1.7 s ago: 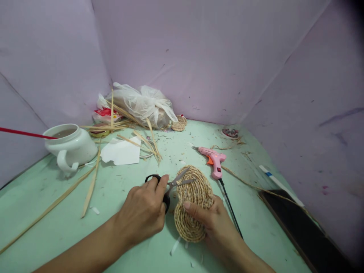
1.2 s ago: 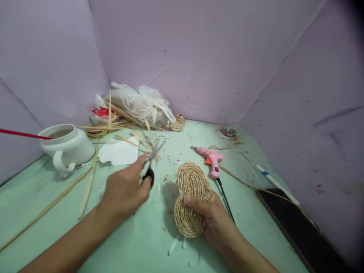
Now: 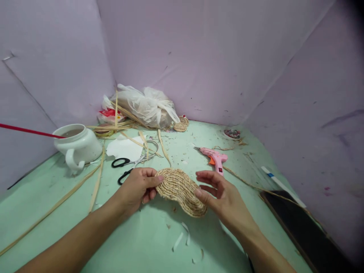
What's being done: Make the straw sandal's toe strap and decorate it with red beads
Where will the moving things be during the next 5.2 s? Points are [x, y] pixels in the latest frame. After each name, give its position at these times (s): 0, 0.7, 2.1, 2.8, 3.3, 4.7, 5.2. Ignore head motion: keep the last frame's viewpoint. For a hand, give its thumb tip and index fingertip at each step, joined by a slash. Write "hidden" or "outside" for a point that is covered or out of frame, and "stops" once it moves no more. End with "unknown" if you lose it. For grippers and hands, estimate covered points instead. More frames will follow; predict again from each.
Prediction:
woven straw sandal: [181, 190] [179, 179] [168, 169] [170, 169] [169, 168] [171, 171] [169, 172]
pink hot glue gun: [216, 158] [216, 158] [205, 186] [202, 188] [206, 186] [204, 189] [206, 184]
left hand: [167, 177]/[157, 185] [169, 177]/[159, 183] [161, 169]/[153, 176] [161, 170]/[155, 177] [160, 170]/[154, 175] [165, 172]/[158, 179] [161, 170]/[155, 179]
right hand: [193, 191]/[196, 179] [218, 168]/[221, 167] [202, 202]/[197, 201] [202, 203]/[194, 197] [205, 201]/[200, 199] [204, 205]/[197, 199] [205, 198]/[201, 200]

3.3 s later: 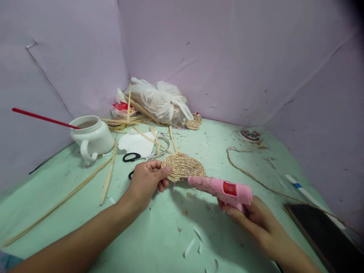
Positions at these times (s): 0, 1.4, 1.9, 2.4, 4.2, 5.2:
woven straw sandal: [183, 168] [186, 171] [184, 171] [184, 171] [194, 196] [188, 204]
pink hot glue gun: [224, 190] [222, 195] [225, 188] [224, 190] hidden [233, 156]
left hand: [174, 168]/[167, 173] [179, 171]/[171, 178] [174, 169]/[168, 177] [174, 169]/[167, 176] [180, 178]/[174, 182] [173, 188]/[172, 191]

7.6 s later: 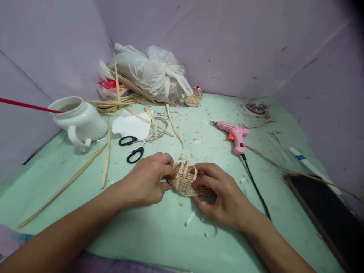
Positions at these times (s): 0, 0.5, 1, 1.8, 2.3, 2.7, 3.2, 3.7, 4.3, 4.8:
woven straw sandal: [189, 180] [190, 180] [191, 181] [201, 190] [195, 207] [232, 149] [291, 134] [339, 124] [309, 126] [251, 139]
left hand: [169, 183]/[173, 185] [167, 182]/[169, 188] [168, 183]/[172, 186] [180, 171]/[181, 162] [165, 152]/[164, 150] [166, 153]/[168, 154] [167, 154]/[165, 167] [188, 147]/[183, 144] [218, 156]/[220, 158] [219, 193]/[226, 176]
right hand: [199, 196]/[194, 191] [199, 194]/[195, 190] [197, 197]/[197, 192] [212, 179]/[215, 184] [223, 214]/[230, 221] [247, 161]/[246, 165] [296, 147]/[288, 148] [349, 147]/[345, 151] [322, 143]/[309, 150] [264, 147]/[257, 154]

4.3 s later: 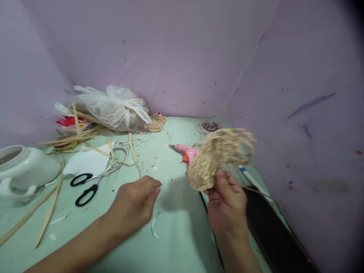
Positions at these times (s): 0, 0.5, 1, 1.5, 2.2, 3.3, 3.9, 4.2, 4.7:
woven straw sandal: [213, 156] [187, 167] [177, 173] [153, 192] [144, 206] [143, 205] [146, 203] [146, 205] [140, 194]
left hand: [156, 189]/[162, 189] [168, 225]/[174, 205] unknown
right hand: [219, 172]/[217, 177] [190, 176]/[192, 180] [181, 180]/[183, 186] [157, 192]/[163, 200] [147, 192]/[148, 192] [147, 185]/[143, 184] [152, 193]/[153, 188] [148, 191]/[153, 189] [151, 190]/[151, 190]

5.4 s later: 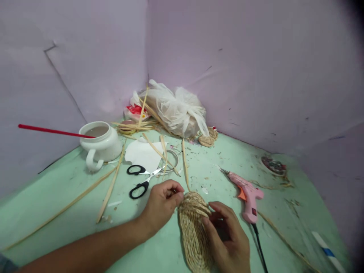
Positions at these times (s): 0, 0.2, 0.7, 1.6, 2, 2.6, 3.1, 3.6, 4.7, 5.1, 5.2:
woven straw sandal: [196, 231] [196, 231] [196, 227] [196, 227] [196, 227] [196, 234] [197, 234] [199, 234] [211, 225] [213, 226] [215, 228]
left hand: [184, 193]/[183, 195] [184, 198]/[182, 205] [197, 255]/[183, 266] [191, 225]/[193, 235] [193, 226]/[197, 232] [186, 209]/[192, 206] [189, 208]/[199, 204] [191, 205]/[201, 202] [206, 205]/[214, 210] [222, 194]/[230, 198] [222, 195]/[231, 200]
right hand: [207, 218]/[210, 207] [210, 223]/[215, 212] unknown

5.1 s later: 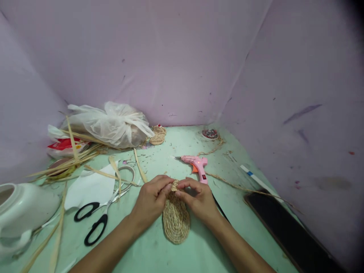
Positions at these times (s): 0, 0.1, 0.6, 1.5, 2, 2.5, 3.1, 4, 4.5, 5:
woven straw sandal: [176, 214] [177, 214] [176, 221] [179, 220] [179, 220] [176, 222] [174, 222] [174, 225] stops
pink hot glue gun: [197, 163] [197, 163] [197, 163] [197, 163] [197, 163] [199, 164] [213, 196] [215, 202] stops
left hand: [170, 184]/[177, 183] [169, 185]/[178, 184] [170, 201]/[168, 207] [173, 194]/[163, 205] [171, 195]/[163, 205] [169, 197]/[162, 206] [166, 198]/[161, 203] stops
right hand: [177, 192]/[176, 189] [177, 192]/[176, 190] [176, 203]/[174, 196] [200, 180]/[197, 178] [196, 191]/[187, 184] [199, 174]/[198, 176] [214, 211]/[204, 209] [216, 222]/[207, 210] stops

